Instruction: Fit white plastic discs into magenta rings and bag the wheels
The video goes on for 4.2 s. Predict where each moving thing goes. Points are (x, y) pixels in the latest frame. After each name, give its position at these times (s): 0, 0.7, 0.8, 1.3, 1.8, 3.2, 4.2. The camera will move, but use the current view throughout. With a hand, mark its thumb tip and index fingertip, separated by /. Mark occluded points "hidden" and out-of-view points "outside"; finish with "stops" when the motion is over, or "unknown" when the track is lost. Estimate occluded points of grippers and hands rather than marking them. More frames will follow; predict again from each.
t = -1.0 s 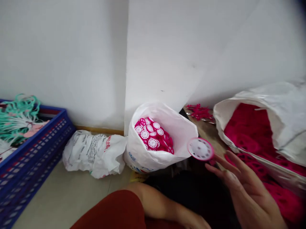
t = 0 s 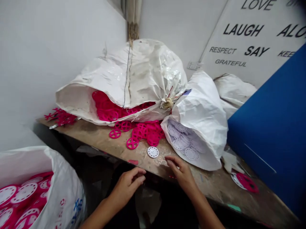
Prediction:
white plastic disc: (153, 152) (155, 149) (155, 152) (157, 151) (157, 158) hidden hidden
magenta spoked ring: (132, 143) (134, 147) (140, 149) (152, 152) (156, 155) hidden hidden
magenta spoked ring: (115, 134) (115, 134) (115, 134) (115, 134) (115, 134) (115, 134) (148, 152)
left hand: (144, 177)/(146, 174) (136, 146)/(135, 139) (140, 148)/(139, 144) (153, 150)/(154, 146) (156, 154)/(157, 150) unknown
right hand: (168, 161)/(165, 158) (157, 150)/(155, 149) (159, 149)/(156, 147) (163, 151)/(161, 144) (163, 151)/(158, 150) (155, 156)/(153, 148) (178, 147)/(175, 143)

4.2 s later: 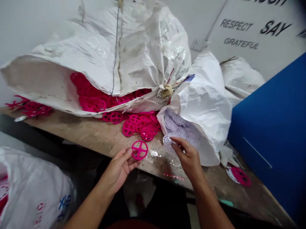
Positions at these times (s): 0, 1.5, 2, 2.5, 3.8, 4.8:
magenta spoked ring: (139, 150) outside hidden hidden hidden hidden
white plastic disc: (171, 140) outside hidden hidden hidden hidden
magenta spoked ring: hidden (129, 131) (124, 129) (127, 145) hidden hidden
magenta spoked ring: hidden hidden hidden hidden (134, 131) (142, 153)
white plastic disc: hidden hidden hidden hidden (174, 139) (143, 156)
left hand: (133, 149)/(132, 148) (75, 163)/(64, 145) (130, 135)/(128, 122) (128, 145)/(129, 138) (92, 155)/(78, 137) (140, 151)/(144, 145)
right hand: (174, 145)/(171, 140) (177, 139)/(177, 134) unknown

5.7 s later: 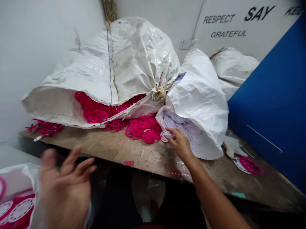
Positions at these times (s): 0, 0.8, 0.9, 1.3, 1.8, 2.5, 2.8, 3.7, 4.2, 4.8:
white plastic disc: (166, 135) (144, 153) (145, 155) (144, 159) hidden hidden hidden hidden hidden hidden
magenta spoked ring: (131, 132) (142, 152) (143, 153) (144, 157) hidden hidden hidden hidden hidden hidden
magenta spoked ring: hidden (131, 134) (131, 134) (131, 134) (131, 134) (145, 146) (149, 154) (145, 160) hidden hidden
white plastic disc: hidden hidden hidden hidden hidden (162, 138) (154, 146) (145, 163) hidden hidden
left hand: (91, 156)/(77, 142) (139, 149)/(144, 145) (141, 151)/(145, 146) (148, 163)/(146, 155) (97, 156)/(86, 143) (139, 154)/(145, 152) (149, 156)/(148, 146) (148, 165)/(145, 157) (132, 150)/(133, 142) (148, 137)/(148, 130)
right hand: (164, 136)/(163, 131) (149, 148)/(144, 144) (149, 150)/(144, 146) (149, 162)/(147, 151) (172, 131)/(171, 127) (166, 135)/(167, 138) (157, 143)/(159, 145) (148, 167)/(148, 159) (182, 140)/(183, 139) (179, 138)/(181, 133)

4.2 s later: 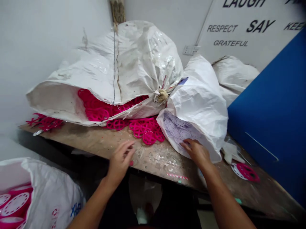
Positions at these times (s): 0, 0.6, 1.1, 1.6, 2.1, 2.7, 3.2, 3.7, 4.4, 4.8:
magenta spoked ring: hidden (145, 137) (137, 148) (146, 152) (144, 155) hidden hidden hidden hidden hidden
white plastic disc: hidden (177, 140) (153, 151) (146, 156) (144, 157) hidden hidden hidden hidden hidden
white plastic disc: hidden hidden (170, 145) (170, 145) (170, 145) (169, 145) (154, 143) (149, 154) hidden hidden
magenta spoked ring: hidden hidden hidden hidden (146, 143) (146, 143) (145, 145) (148, 151) hidden hidden
left hand: (133, 150)/(134, 142) (149, 138)/(148, 131) (139, 143)/(139, 139) (142, 149)/(144, 143) (145, 158)/(143, 152) (134, 150)/(134, 142) (145, 147)/(146, 142) (147, 151)/(149, 147) unknown
right hand: (182, 142)/(183, 141) (179, 140)/(181, 136) (156, 150)/(157, 148) (151, 150)/(148, 149) (146, 161)/(147, 151) (172, 146)/(173, 139) (158, 144)/(158, 139) (154, 149)/(151, 147) (181, 144)/(180, 142) (187, 146)/(191, 139)

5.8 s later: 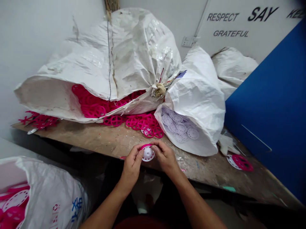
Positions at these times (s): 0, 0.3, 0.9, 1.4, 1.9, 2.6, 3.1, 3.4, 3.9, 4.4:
magenta spoked ring: hidden hidden hidden (145, 137) (144, 145) (141, 147) (146, 152) (149, 151) (148, 154) hidden
white plastic disc: hidden hidden hidden (179, 141) (167, 140) (161, 143) (147, 156) (149, 153) (148, 156) hidden
left hand: (144, 152)/(146, 146) (146, 157)/(144, 150) (141, 142)/(144, 138) (143, 141)/(144, 143) (139, 146)/(138, 144) (138, 148)/(136, 147) (143, 154)/(145, 147) (146, 156)/(147, 147) (148, 159)/(146, 151) (124, 148)/(123, 136)
right hand: (153, 146)/(150, 145) (148, 157)/(147, 148) (180, 139)/(183, 133) (177, 143)/(176, 140) (168, 135)/(166, 130) (163, 142)/(160, 139) (152, 150)/(148, 147) (155, 149)/(152, 146) (149, 159)/(147, 150) (178, 140)/(178, 134)

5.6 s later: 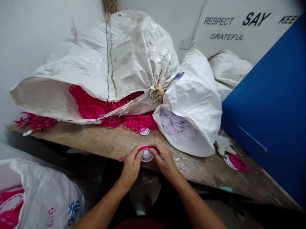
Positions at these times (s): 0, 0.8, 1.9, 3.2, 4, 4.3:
magenta spoked ring: hidden hidden hidden hidden (143, 140) (146, 150)
white plastic disc: hidden hidden hidden hidden (165, 134) (148, 153)
left hand: (144, 150)/(147, 146) (71, 164)/(53, 145) (143, 148)/(144, 145) (80, 164)/(60, 145) (137, 142)/(137, 141) (143, 149)/(145, 145)
right hand: (151, 149)/(147, 148) (171, 138)/(171, 134) (166, 151)/(160, 148) (174, 132)/(174, 130) (169, 135)/(169, 131) (153, 149)/(148, 144)

